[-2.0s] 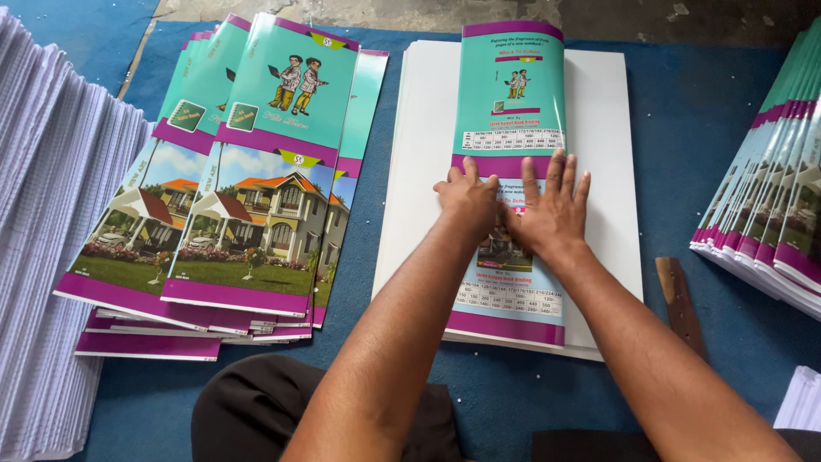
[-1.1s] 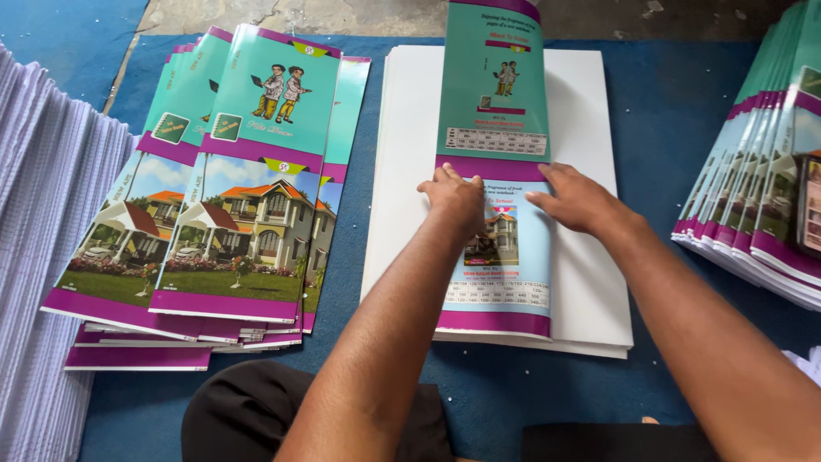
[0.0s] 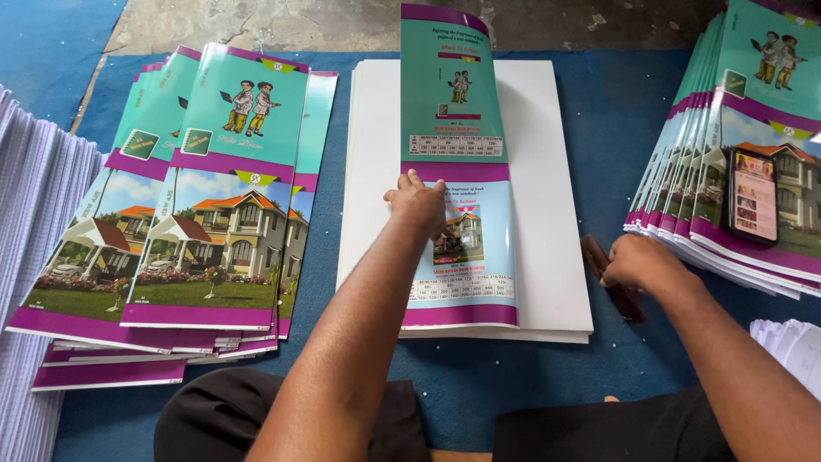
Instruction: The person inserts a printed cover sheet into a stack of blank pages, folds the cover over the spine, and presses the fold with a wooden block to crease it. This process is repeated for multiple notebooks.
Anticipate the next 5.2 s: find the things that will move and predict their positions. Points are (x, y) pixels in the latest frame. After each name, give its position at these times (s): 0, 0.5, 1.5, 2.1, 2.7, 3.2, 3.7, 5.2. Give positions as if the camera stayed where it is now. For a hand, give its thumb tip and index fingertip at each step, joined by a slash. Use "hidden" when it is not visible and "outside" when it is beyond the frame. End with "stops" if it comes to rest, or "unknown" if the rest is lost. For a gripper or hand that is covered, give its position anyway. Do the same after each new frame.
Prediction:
flat brown wooden block: (611, 280) (550, 208) (499, 149) (498, 104) (501, 73) (500, 78) (499, 111) (506, 215)
left hand: (438, 243)/(442, 182) (438, 241)/(441, 182) (432, 235)/(436, 181) (432, 220)/(436, 179) (428, 223)/(434, 178) (427, 221)/(433, 178) (430, 216)/(435, 176) (444, 232)/(451, 187)
right hand: (605, 283)/(615, 276) (557, 213)/(546, 192) (505, 155)/(490, 136) (503, 110)/(499, 90) (503, 80)/(508, 61) (500, 84)/(501, 61) (501, 118)/(495, 97) (515, 217)/(495, 201)

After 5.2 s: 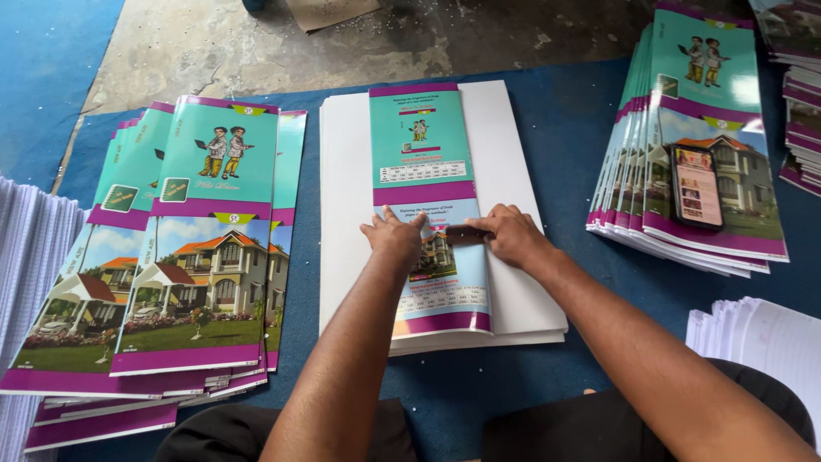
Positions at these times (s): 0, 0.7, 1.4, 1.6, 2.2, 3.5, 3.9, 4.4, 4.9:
teal and purple printed cover sheet: (426, 195) (426, 197) (427, 196) (424, 197) (426, 196) (425, 196) (420, 194) (379, 186) (344, 176)
flat brown wooden block: (477, 235) (484, 285) (498, 333) (500, 342) (544, 274) hidden hidden hidden hidden
left hand: (421, 256)/(424, 212) (421, 252)/(426, 214) (422, 253)/(425, 215) (419, 252)/(424, 215) (420, 252)/(425, 214) (493, 268)/(449, 221) (486, 269)/(443, 223) (419, 248)/(406, 220) (363, 224)/(353, 202)
right hand: (487, 237)/(466, 223) (497, 286)/(473, 273) (504, 325)/(483, 328) (510, 331)/(488, 334) (546, 282)/(537, 265) (523, 258)/(544, 231) stops

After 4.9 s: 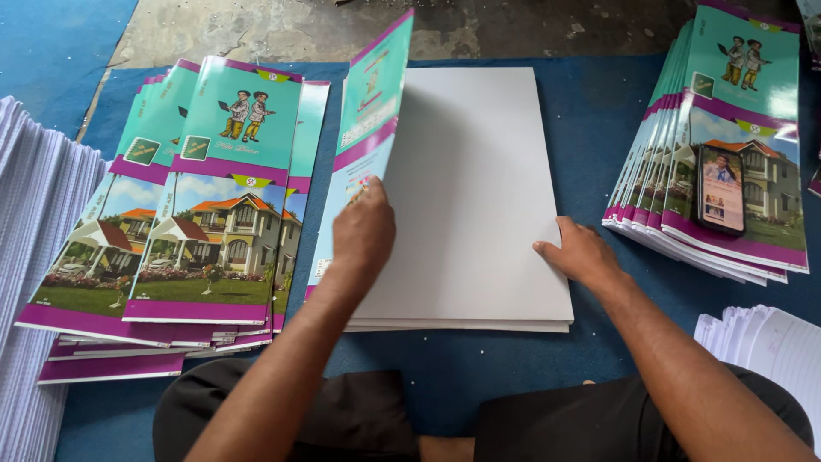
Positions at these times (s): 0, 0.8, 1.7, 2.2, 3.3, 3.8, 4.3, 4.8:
teal and purple printed cover sheet: (364, 151) (256, 151) (226, 176) stops
teal and purple printed cover sheet: (449, 186) (449, 186) (449, 186) (445, 182) (450, 174) (449, 180) (459, 180) (476, 188)
left hand: (379, 202)/(371, 179) (186, 200)/(195, 168) (189, 244)/(157, 220) (323, 222)/(308, 204) (348, 230)/(330, 215) (352, 239)/(334, 216) (355, 232)/(338, 211) (374, 218)/(361, 200)
right hand: (536, 246)/(559, 222) (533, 247)/(558, 220) (537, 243)/(558, 237) (534, 243)/(565, 222) (550, 224)/(552, 209) (544, 234)/(562, 209) (550, 230)/(564, 205) (583, 188)/(581, 186)

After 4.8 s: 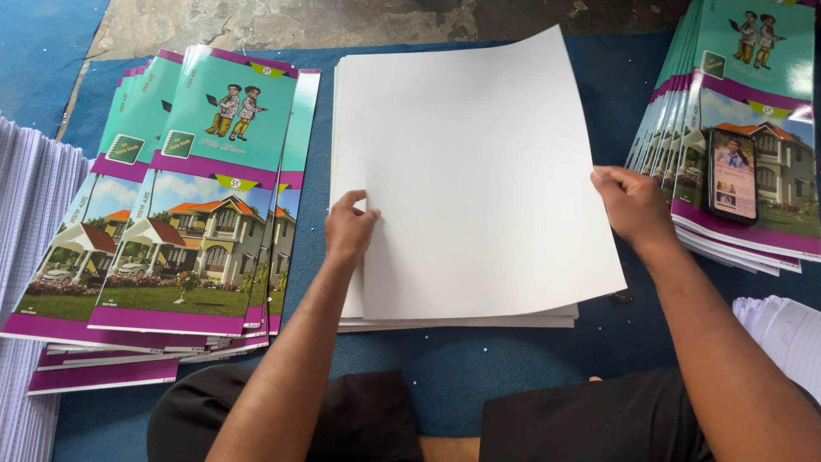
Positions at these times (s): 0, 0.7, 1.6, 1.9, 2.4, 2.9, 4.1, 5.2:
teal and purple printed cover sheet: (481, 180) (496, 179) (449, 150) (440, 147) (441, 157) (440, 163) stops
left hand: (375, 213)/(361, 194) (396, 220)/(378, 200) (409, 196)/(406, 203) (398, 197)/(399, 202) (401, 201)/(377, 186) (397, 209)/(376, 198) (389, 208)/(374, 194) (404, 208)/(408, 196)
right hand: (595, 178)/(593, 175) (523, 194)/(517, 165) (422, 220)/(425, 196) (437, 179)/(456, 133) (438, 188)/(461, 144) (431, 196)/(453, 149) (426, 195)/(449, 153) (431, 185)/(449, 154)

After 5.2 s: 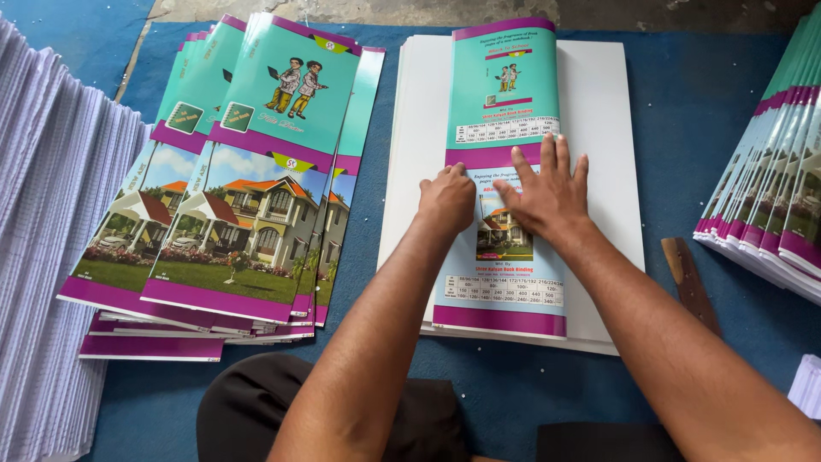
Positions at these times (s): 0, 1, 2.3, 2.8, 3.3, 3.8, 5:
flat brown wooden block: (690, 285) (690, 285) (689, 286) (669, 227) (547, 212) (542, 158) (549, 34)
left hand: (462, 206)/(467, 193) (485, 230)/(487, 175) (496, 235)/(486, 166) (489, 239)/(481, 169) (484, 238)/(477, 174) (483, 236)/(478, 175) (482, 230)/(476, 171)
right hand: (496, 184)/(518, 150) (499, 184)/(523, 145) (682, 280)/(694, 254) (657, 233)/(665, 221) (550, 222)/(524, 197) (552, 171)/(530, 151) (554, 60)/(563, 34)

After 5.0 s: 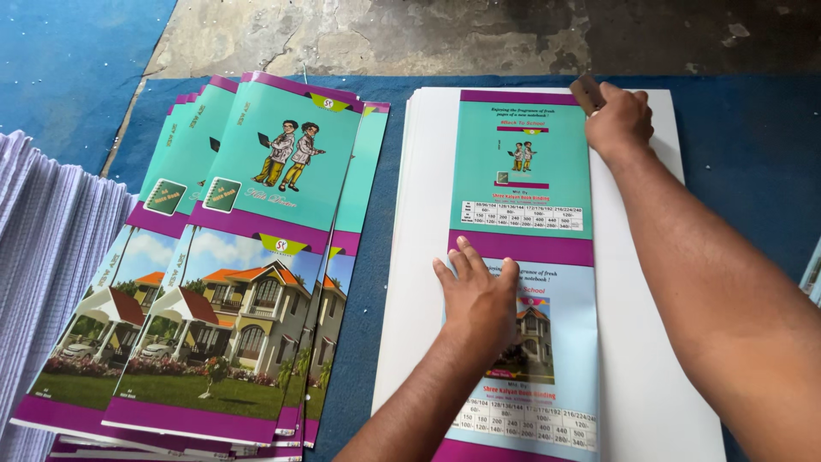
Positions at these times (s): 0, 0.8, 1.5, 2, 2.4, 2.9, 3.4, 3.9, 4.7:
teal and purple printed cover sheet: (521, 249) (522, 252) (519, 249) (521, 248) (522, 249) (523, 251) (524, 250) (524, 261) (453, 224)
flat brown wooden block: (594, 100) (586, 144) (589, 243) (597, 327) (608, 417) outside outside outside hidden
left hand: (514, 332)/(505, 258) (516, 336)/(507, 266) (506, 313)/(504, 256) (508, 319)/(506, 252) (510, 323)/(508, 254) (511, 308)/(508, 264) (533, 325)/(527, 299) (614, 371)/(561, 300) (490, 297)/(491, 251)
right hand: (595, 116)/(606, 86) (590, 153)/(581, 121) (590, 236)/(568, 214) (607, 309)/(570, 286) (617, 392)/(575, 364) (624, 460)/(584, 437) outside (711, 436)/(694, 401) (687, 368)/(726, 350)

